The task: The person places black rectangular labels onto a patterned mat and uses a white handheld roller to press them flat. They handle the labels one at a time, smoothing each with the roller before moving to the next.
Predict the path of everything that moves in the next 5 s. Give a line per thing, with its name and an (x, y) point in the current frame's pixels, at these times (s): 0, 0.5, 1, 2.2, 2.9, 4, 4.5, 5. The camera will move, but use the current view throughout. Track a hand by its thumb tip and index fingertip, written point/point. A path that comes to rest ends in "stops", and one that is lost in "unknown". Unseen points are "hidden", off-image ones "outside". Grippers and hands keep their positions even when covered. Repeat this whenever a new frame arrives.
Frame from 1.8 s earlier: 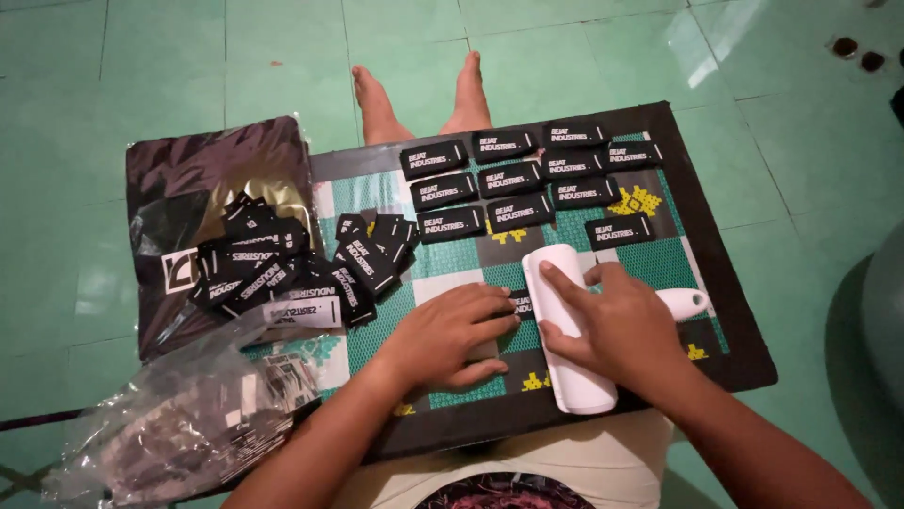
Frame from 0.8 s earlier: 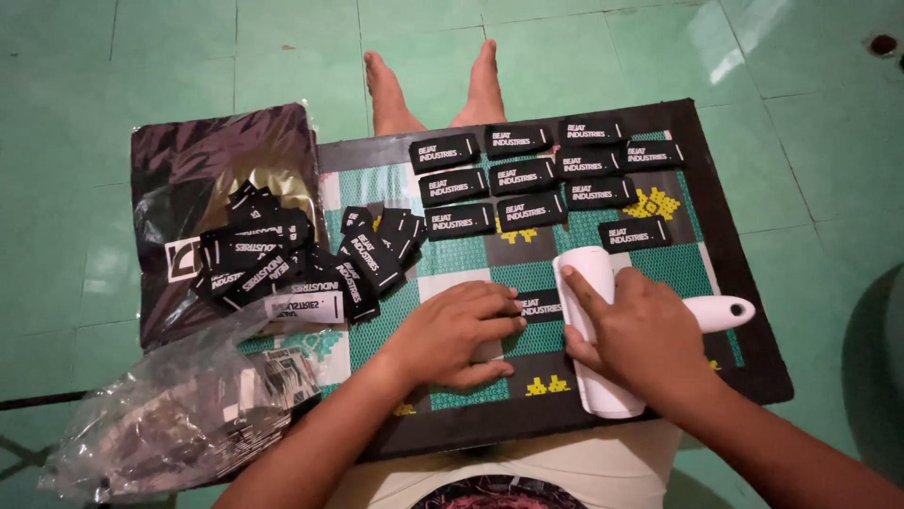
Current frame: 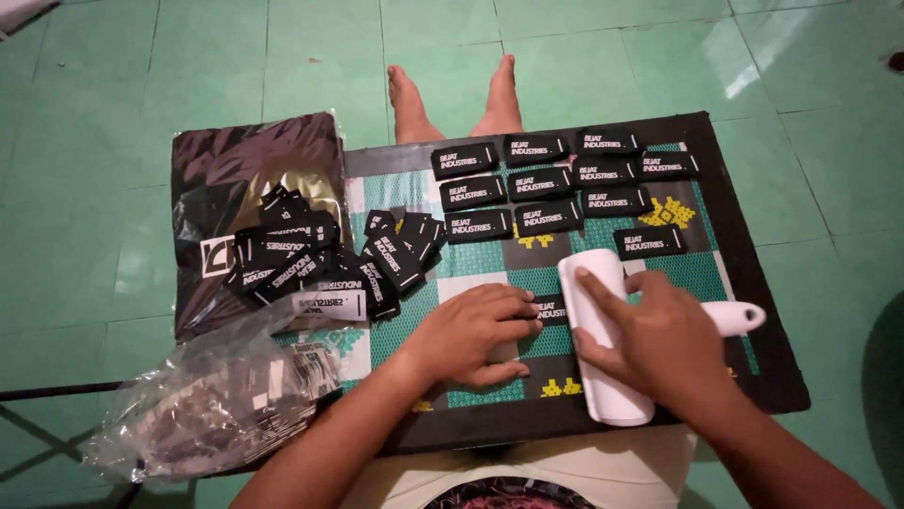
white handheld roller: (612, 335) (594, 336) (631, 334) (587, 343) (623, 340) (603, 329) (648, 325) (601, 337)
right hand: (579, 339)/(577, 273) (557, 327)/(559, 279) (593, 327)/(597, 277) (555, 338)/(550, 288) (586, 333)/(585, 282) (568, 322)/(567, 271) (611, 322)/(609, 272) (565, 329)/(564, 279)

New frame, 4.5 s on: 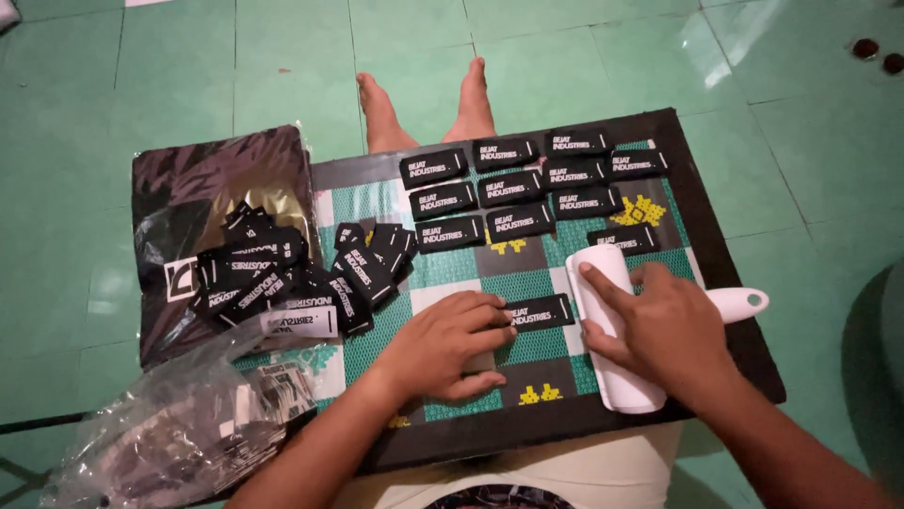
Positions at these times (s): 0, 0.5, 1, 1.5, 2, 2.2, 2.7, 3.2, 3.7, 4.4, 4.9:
white handheld roller: (621, 327) (576, 340) (600, 336) (606, 333) (563, 338) (564, 339) (603, 334) (604, 335) (586, 338) (627, 367) (609, 378)
black rectangular printed label: (537, 314) (521, 315) (534, 314) (532, 313) (515, 314) (516, 314) (534, 311) (536, 312) (528, 312) (530, 303) (521, 283)
left hand: (509, 382)/(508, 339) (511, 383)/(506, 339) (509, 382)/(505, 341) (509, 381)/(510, 337) (508, 378)/(507, 338) (509, 379)/(504, 340) (511, 378)/(502, 339) (509, 376)/(514, 335) (512, 378)/(508, 337) (508, 368)/(513, 330) (502, 346)/(501, 304)
right hand: (585, 325)/(581, 274) (540, 335)/(536, 284) (563, 333)/(561, 280) (576, 332)/(580, 270) (525, 333)/(524, 280) (526, 333)/(528, 279) (566, 327)/(567, 272) (570, 336)/(572, 261) (549, 333)/(543, 277) (609, 377)/(591, 302) (591, 386)/(561, 329)

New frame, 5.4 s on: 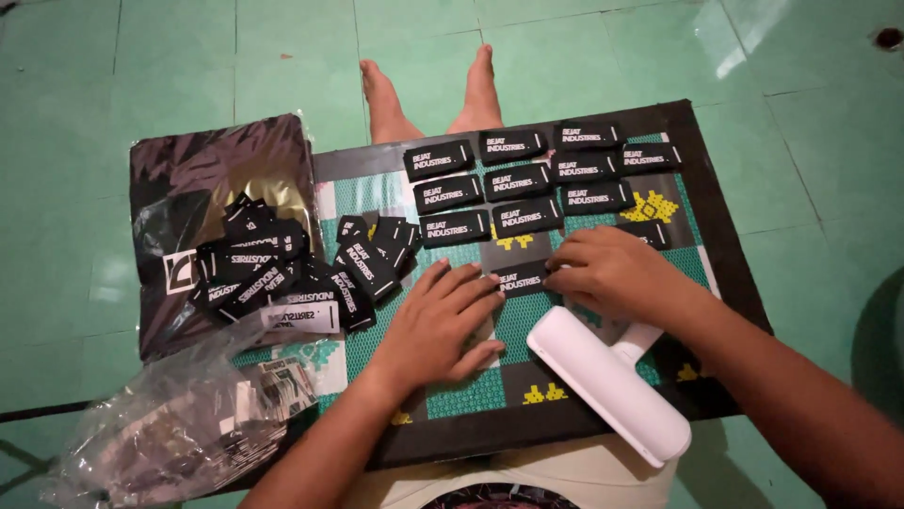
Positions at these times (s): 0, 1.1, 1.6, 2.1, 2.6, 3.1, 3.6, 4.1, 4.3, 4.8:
black rectangular printed label: (524, 279) (526, 251) (525, 251) (526, 252) (527, 251) (531, 251) (529, 251) (530, 254) (530, 251) (521, 253)
left hand: (505, 346)/(503, 295) (509, 299)/(503, 261) (509, 299)/(508, 263) (505, 300)/(505, 269) (528, 309)/(523, 250) (529, 314)/(522, 251) (532, 317)/(521, 252) (532, 316)/(521, 254) (529, 317)/(518, 254) (512, 320)/(502, 263)
right hand: (556, 287)/(556, 284) (562, 272)/(561, 266) (561, 268)/(556, 262) (573, 277)/(559, 265) (554, 288)/(538, 259) (568, 285)/(558, 257) (562, 291)/(551, 268) (566, 294)/(553, 268) (566, 293)/(553, 261) (568, 293)/(546, 258)

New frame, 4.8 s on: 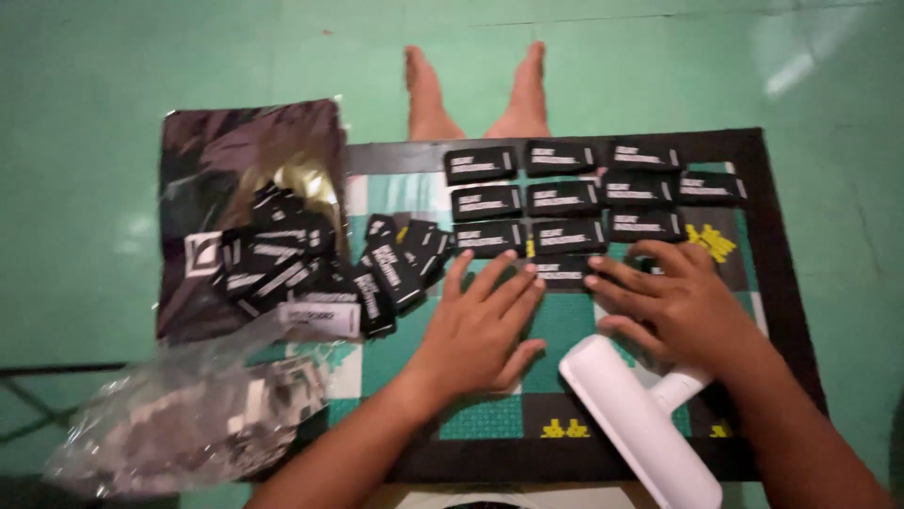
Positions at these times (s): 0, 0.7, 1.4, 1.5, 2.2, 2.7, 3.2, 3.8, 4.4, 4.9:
black rectangular printed label: (394, 274) (394, 274) (394, 276) (393, 275) (410, 311) (452, 349) (469, 370) (483, 368) stops
left hand: (544, 346)/(541, 284) (401, 352)/(396, 328) (386, 344)/(386, 320) (385, 343)/(389, 322) (430, 331)/(419, 317) (459, 364)/(424, 321) (458, 373)/(446, 338) (462, 367)/(461, 347) (458, 370)/(458, 348) (457, 374)/(454, 346)
right hand: (605, 322)/(587, 283) (443, 308)/(431, 297) (417, 293)/(415, 296) (416, 294)/(418, 296) (445, 340)/(428, 343) (474, 369)/(487, 344) (500, 376)/(506, 338) (517, 376)/(528, 339) stops

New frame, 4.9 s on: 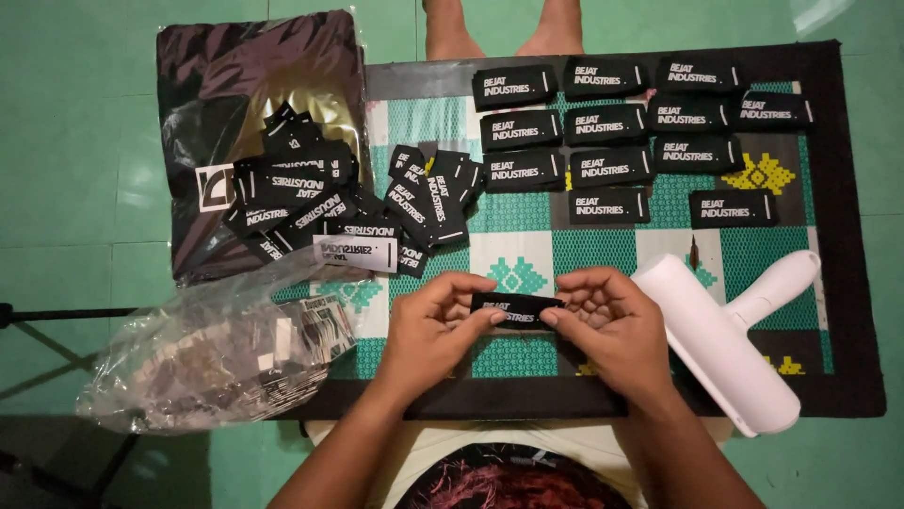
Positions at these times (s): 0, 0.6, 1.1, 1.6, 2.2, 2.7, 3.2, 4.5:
right hand: (555, 314)/(569, 278) (550, 315)/(559, 272) (543, 322)/(558, 270) (550, 316)/(560, 274) (549, 312)/(553, 281) stops

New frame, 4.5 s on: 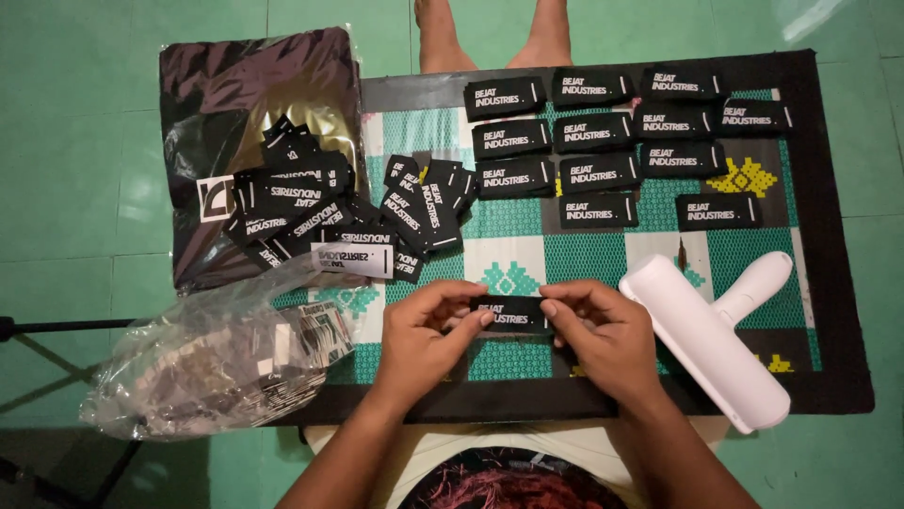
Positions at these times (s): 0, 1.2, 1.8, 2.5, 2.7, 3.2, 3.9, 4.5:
black rectangular printed label: (510, 315) (513, 318) (547, 304) (547, 291) stops
left hand: (491, 313)/(485, 288) (489, 308)/(496, 296) (528, 334)/(533, 317) (526, 344)/(535, 313) (529, 349)/(541, 308) (520, 344)/(530, 309) stops
right hand: (549, 305)/(545, 287) (550, 325)/(542, 306) (573, 310)/(566, 292) (574, 297)/(565, 279) (574, 297)/(567, 281) (575, 304)/(574, 279) (536, 370)/(563, 296) (530, 359)/(560, 292)

